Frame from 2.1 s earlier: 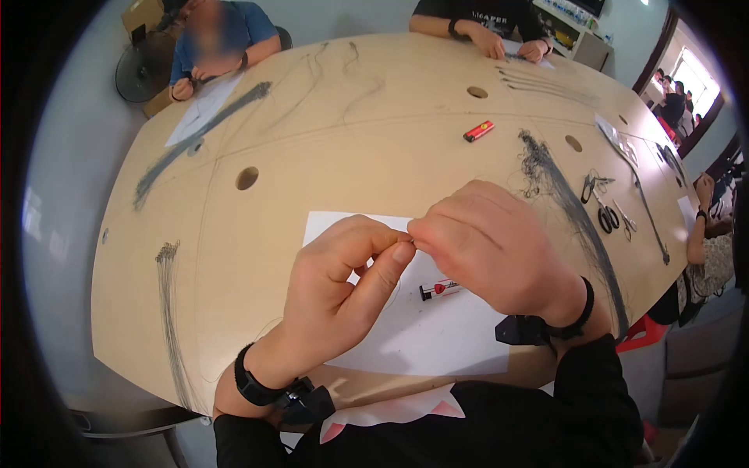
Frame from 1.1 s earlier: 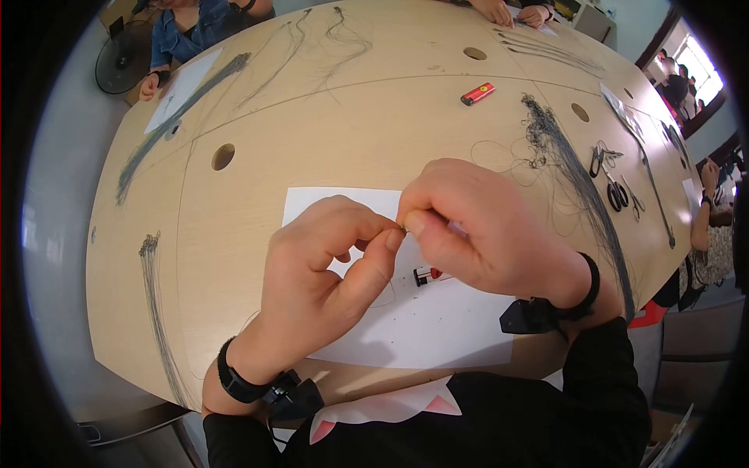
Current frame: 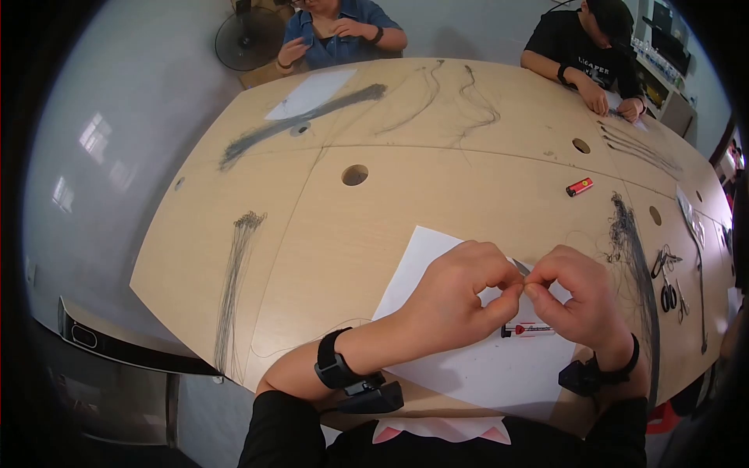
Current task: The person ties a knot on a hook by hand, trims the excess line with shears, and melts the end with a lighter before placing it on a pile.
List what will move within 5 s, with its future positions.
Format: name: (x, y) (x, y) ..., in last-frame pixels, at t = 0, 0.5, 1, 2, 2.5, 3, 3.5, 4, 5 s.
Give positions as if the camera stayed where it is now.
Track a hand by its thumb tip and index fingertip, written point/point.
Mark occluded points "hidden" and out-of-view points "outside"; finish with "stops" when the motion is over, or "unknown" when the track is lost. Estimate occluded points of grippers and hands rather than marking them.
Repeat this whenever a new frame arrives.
fishing hook with dark line: (523, 283) (510, 253) (512, 249) (524, 262) (526, 273) (515, 247) (510, 243) (511, 245) (514, 255)
pink-handled thread snips: (534, 277) (534, 277) (532, 276) (558, 264) (559, 268) (562, 269) (532, 263) stops
left hand: (513, 289)/(511, 287) (497, 258)/(494, 257) (500, 254)/(497, 254) (508, 274)/(514, 269) (517, 285)/(516, 280) (505, 256)/(514, 257) (502, 255)/(511, 248) (503, 255)/(514, 251) (511, 264)/(521, 260)
right hand: (534, 288)/(539, 282) (546, 260)/(548, 254) (537, 283)/(540, 274) (529, 275)/(529, 270) (538, 277)/(536, 269) (540, 283)/(543, 249) (520, 288)/(531, 255) stops

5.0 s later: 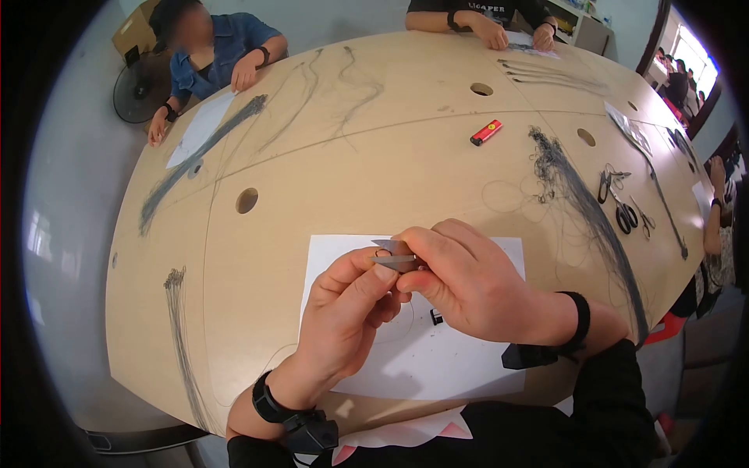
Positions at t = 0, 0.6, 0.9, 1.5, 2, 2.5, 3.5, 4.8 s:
fishing hook with dark line: (384, 253) (398, 261) (403, 265) (407, 267) (384, 249) (396, 263) (394, 268) hidden
pink-handled thread snips: (407, 256) (446, 253) (442, 268) (441, 271) (436, 258) (421, 265) stops
left hand: (381, 266)/(396, 256) (389, 274)/(405, 265) (395, 273)/(410, 265) (403, 280)/(411, 268) (376, 266)/(386, 258) (373, 276)/(388, 274) (375, 276)/(386, 274) (386, 281)/(390, 268)
right hand: (401, 290)/(407, 248) (411, 280)/(416, 252) (424, 283)/(423, 257) (424, 278)/(429, 257) (409, 284)/(420, 243) (400, 301)/(412, 245) (403, 306)/(413, 252) (413, 301)/(431, 266)

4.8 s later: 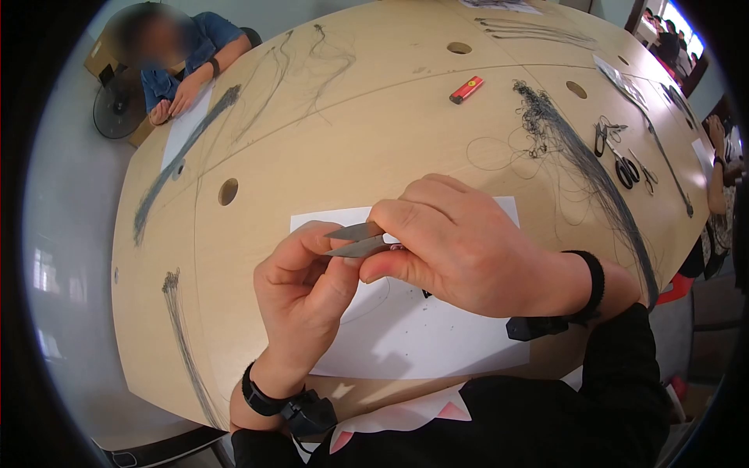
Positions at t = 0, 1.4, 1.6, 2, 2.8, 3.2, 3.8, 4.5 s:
fishing hook with dark line: hidden (363, 236) (364, 237) (367, 226) (341, 227) (342, 231) stops
pink-handled thread snips: (380, 239) (408, 230) (409, 220) (417, 219) (385, 235) stops
left hand: (348, 255)/(351, 241) (370, 258)/(359, 252) (371, 257)/(361, 253) (376, 254)/(371, 247) (331, 248)/(344, 240) (332, 258)/(348, 244) stops
right hand: (379, 276)/(396, 235) (387, 252)/(382, 234) (384, 244)/(383, 233) (384, 236)/(384, 221) (368, 276)/(376, 226) (365, 279)/(377, 233) (365, 282)/(381, 247) (368, 282)/(386, 244)

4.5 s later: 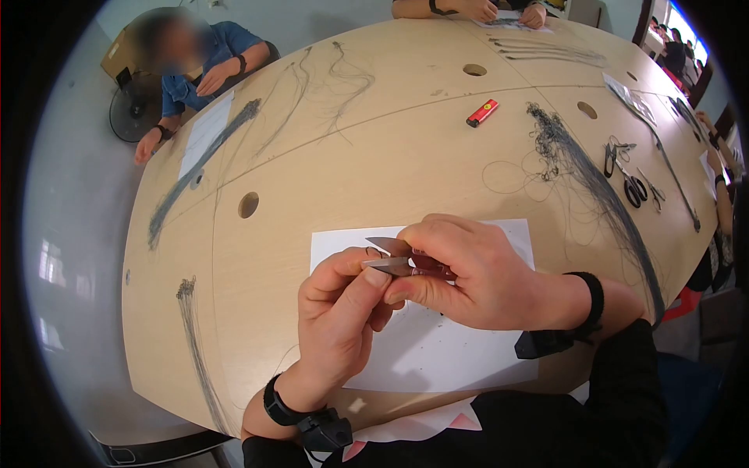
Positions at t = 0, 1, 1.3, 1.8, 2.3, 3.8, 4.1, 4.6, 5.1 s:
fishing hook with dark line: (376, 252) (371, 253) (366, 254) (352, 255) (354, 257) (369, 280) stops
left hand: (366, 276)/(379, 262) (366, 270)/(374, 258) (364, 270)/(372, 266) (356, 271)/(354, 257) (359, 269)/(355, 257) (377, 275)/(374, 263) (381, 276)/(378, 262) stops
right hand: (395, 298)/(411, 265) (393, 302)/(408, 262) (392, 299)/(408, 262) (393, 313)/(402, 266) (394, 304)/(405, 278) (401, 311)/(416, 286) (404, 302)/(429, 286) (408, 299)/(432, 283) unknown

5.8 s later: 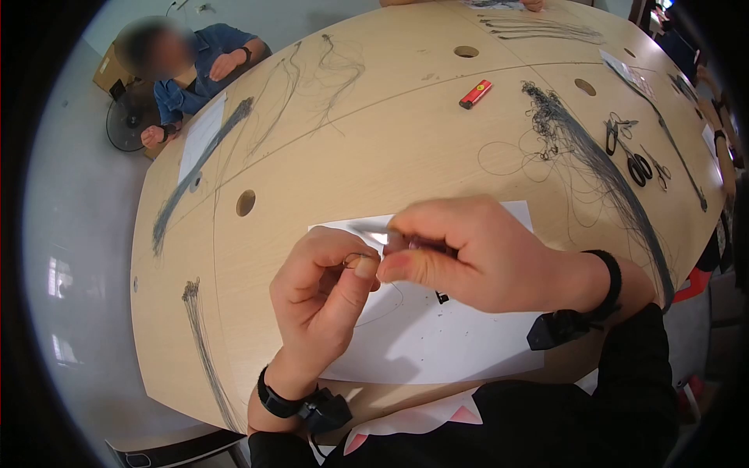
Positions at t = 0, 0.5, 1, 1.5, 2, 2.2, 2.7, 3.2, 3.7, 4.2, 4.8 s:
fishing hook with dark line: (355, 259) (376, 264) (369, 239) (340, 235) (382, 257) (393, 252) (376, 244) (376, 245) (352, 230) (340, 229) (332, 227)
pink-handled thread snips: (404, 241) (410, 247) (414, 210) (434, 216) (424, 231) (424, 231) (424, 231) (424, 231) (432, 219) (428, 215) (376, 226)
left hand: (366, 271)/(366, 259) (390, 276)/(395, 266) (368, 253)/(374, 244) (341, 250)/(352, 249) (379, 263)/(391, 271) (394, 266)/(400, 258) (376, 267)/(381, 262) (373, 266)/(382, 262) (348, 247)/(356, 254) (338, 248)/(345, 253) (328, 250)/(341, 243)
right hand: (391, 290)/(401, 260) (402, 265)/(408, 248) (393, 230)/(399, 226) (442, 229)/(448, 212) (390, 251)/(393, 245) (392, 241)/(398, 237) (393, 250)/(393, 242) (395, 253)/(394, 244) (451, 227)/(451, 215) (446, 222)/(445, 210) (383, 252)/(378, 208)

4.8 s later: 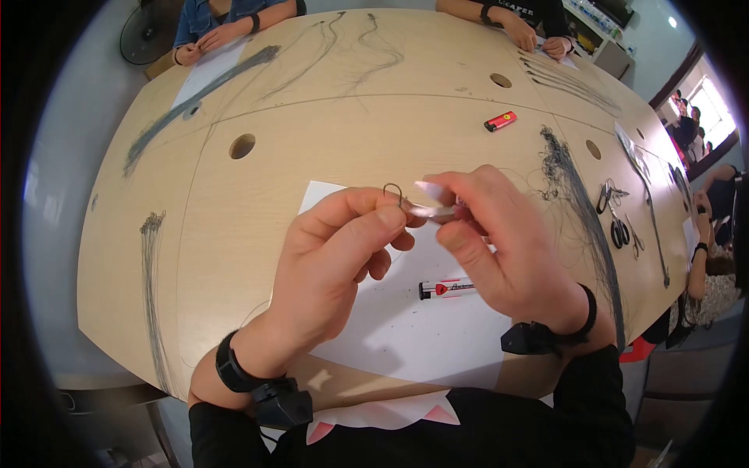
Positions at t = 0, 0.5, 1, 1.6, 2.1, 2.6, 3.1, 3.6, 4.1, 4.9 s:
fishing hook with dark line: (394, 192) (413, 211) (410, 217) (405, 216) (405, 217) (405, 218) (390, 212) (389, 210) (396, 218) (401, 217)
pink-handled thread snips: (445, 205) (441, 219) (440, 223) (445, 226) (446, 227) (457, 213) (442, 221) (443, 224) (448, 231) (454, 234)
left hand: (384, 214)/(396, 211) (402, 234)/(416, 226) (399, 234)/(414, 232) (399, 236)/(411, 231) (402, 237)/(410, 230) (407, 238)/(413, 227) (396, 231)/(396, 214) (388, 229)/(393, 218) (398, 233)/(409, 212) (404, 231)/(413, 210)
right hand: (441, 232)/(442, 189) (426, 253)/(433, 201) (426, 257)/(438, 206) (427, 259)/(440, 209) (429, 258)/(443, 212) (441, 247)/(452, 204) (430, 256)/(439, 213) (431, 253)/(437, 215) (445, 256)/(440, 258) (450, 258)/(457, 267)

